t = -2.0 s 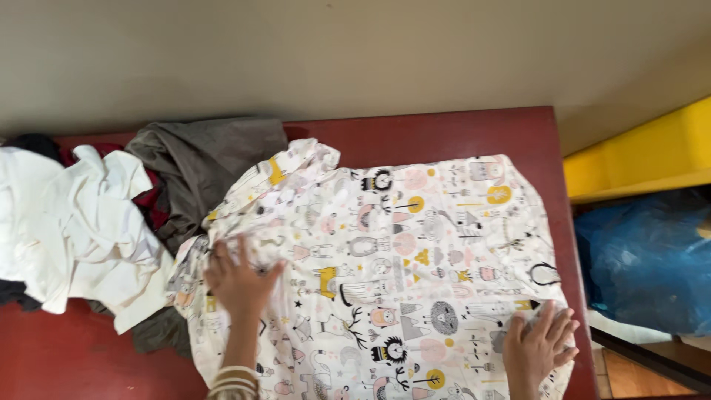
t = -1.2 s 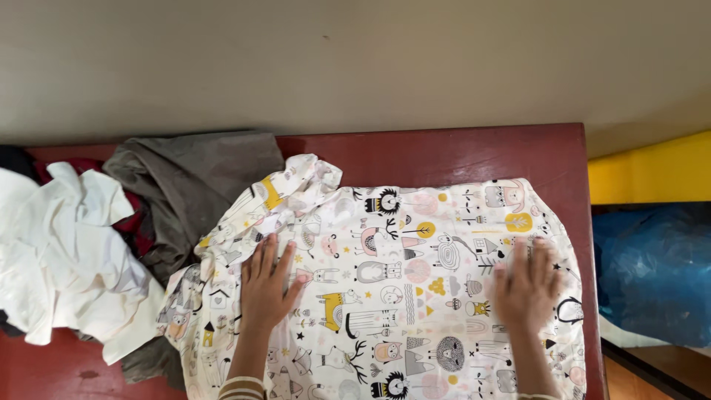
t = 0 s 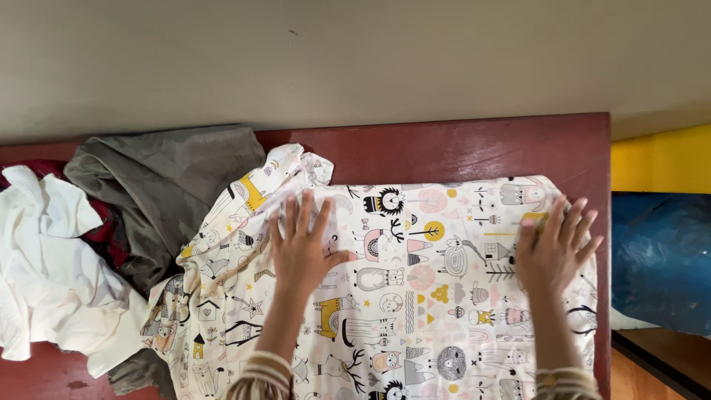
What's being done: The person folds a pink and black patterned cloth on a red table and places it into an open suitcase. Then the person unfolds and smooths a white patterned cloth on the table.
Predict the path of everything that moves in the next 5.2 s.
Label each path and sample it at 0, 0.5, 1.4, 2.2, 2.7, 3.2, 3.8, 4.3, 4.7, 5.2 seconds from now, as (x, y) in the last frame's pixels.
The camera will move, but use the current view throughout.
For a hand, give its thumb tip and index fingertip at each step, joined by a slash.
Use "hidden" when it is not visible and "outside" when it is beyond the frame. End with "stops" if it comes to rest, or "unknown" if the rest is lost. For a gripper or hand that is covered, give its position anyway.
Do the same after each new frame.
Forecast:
left hand: (355, 255)/(327, 202) (321, 284)/(310, 256) (304, 347)/(286, 321) (321, 385)/(305, 358) (286, 384)/(261, 357) (327, 384)/(309, 354) (377, 397)/(366, 364) (267, 377)/(242, 352) (376, 393)/(364, 360) (263, 375)/(240, 354)
right hand: (530, 221)/(562, 198) (465, 288)/(483, 259) (469, 352)/(489, 325) (449, 385)/(467, 356) (491, 394)/(518, 365) (466, 382)/(483, 353) outside/(397, 366) (515, 385)/(541, 358) outside/(402, 369) outside/(548, 377)

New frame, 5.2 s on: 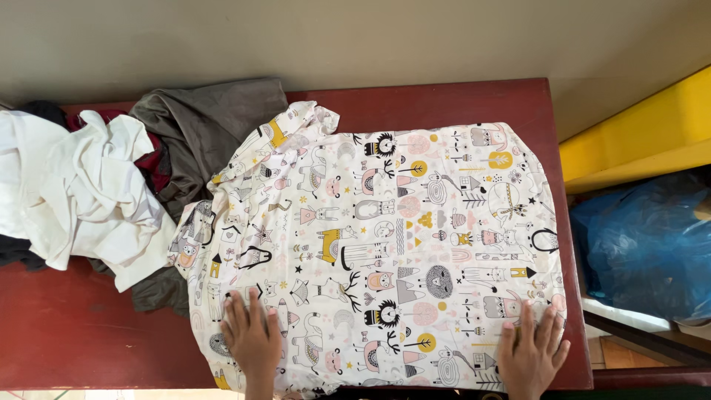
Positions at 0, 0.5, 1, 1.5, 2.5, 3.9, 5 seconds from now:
left hand: (274, 311)/(253, 290) (388, 334)/(383, 301) (286, 300)/(265, 279) (371, 299)/(365, 271) (366, 284)/(362, 257) (289, 272)/(279, 249) (269, 291)/(254, 268)
right hand: (508, 322)/(528, 303) (400, 334)/(405, 303) (496, 302)/(517, 283) (408, 303)/(409, 278) (411, 287)/(410, 262) (492, 268)/(505, 245) (402, 306)/(418, 278)

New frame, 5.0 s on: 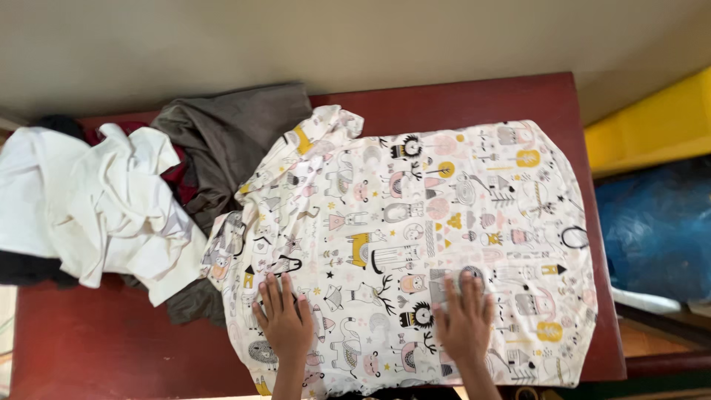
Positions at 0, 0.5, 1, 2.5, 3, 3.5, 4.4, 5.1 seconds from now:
left hand: (300, 297)/(283, 275) (300, 297)/(283, 276) (302, 298)/(286, 277) (333, 302)/(320, 277) (388, 312)/(378, 282) (305, 303)/(288, 280) (313, 292)/(298, 269) (378, 301)/(370, 274)
right hand: (436, 303)/(450, 273) (480, 305)/(500, 282) (504, 305)/(522, 280) (504, 305)/(521, 281) (423, 316)/(428, 286) (522, 301)/(541, 279) (521, 295)/(541, 272) (445, 303)/(453, 275)

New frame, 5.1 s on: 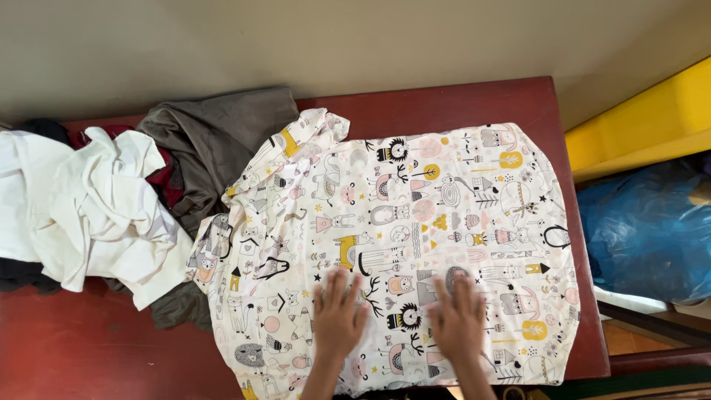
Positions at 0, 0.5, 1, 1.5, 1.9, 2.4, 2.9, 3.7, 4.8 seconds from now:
left hand: (364, 302)/(356, 275) (309, 304)/(289, 280) (357, 314)/(351, 286) (335, 298)/(320, 273) (354, 301)/(350, 275) (324, 295)/(308, 271) (356, 300)/(350, 275) (376, 304)/(370, 276) (302, 262)/(289, 235)
right hand: (429, 304)/(438, 277) (501, 309)/(524, 291) (428, 317)/(433, 289) (461, 302)/(482, 280) (424, 308)/(432, 280) (471, 299)/(492, 275) (425, 301)/(431, 274) (379, 312)/(374, 287) (504, 255)/(522, 231)

